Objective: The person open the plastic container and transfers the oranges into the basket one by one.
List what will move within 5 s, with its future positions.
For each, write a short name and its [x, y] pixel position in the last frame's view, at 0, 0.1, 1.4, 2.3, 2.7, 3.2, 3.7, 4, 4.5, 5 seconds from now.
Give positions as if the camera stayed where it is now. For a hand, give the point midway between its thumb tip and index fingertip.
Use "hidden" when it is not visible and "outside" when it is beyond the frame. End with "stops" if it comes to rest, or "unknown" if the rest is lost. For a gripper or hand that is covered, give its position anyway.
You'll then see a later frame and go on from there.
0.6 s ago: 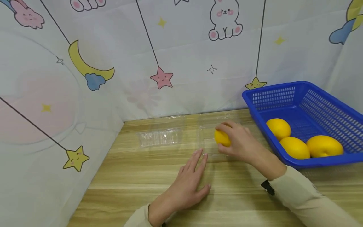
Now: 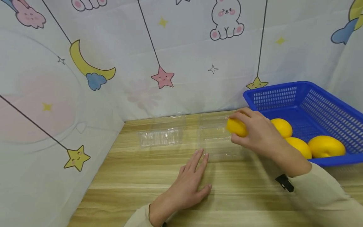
orange: [238, 127] [241, 124] [280, 113] [301, 116] [303, 120] [303, 123] [302, 124] [302, 125] [299, 129] [300, 128]
right hand: [227, 126] [231, 123] [266, 112] [290, 111] [293, 113] [293, 115] [292, 116] [292, 116] [291, 124] [289, 124]

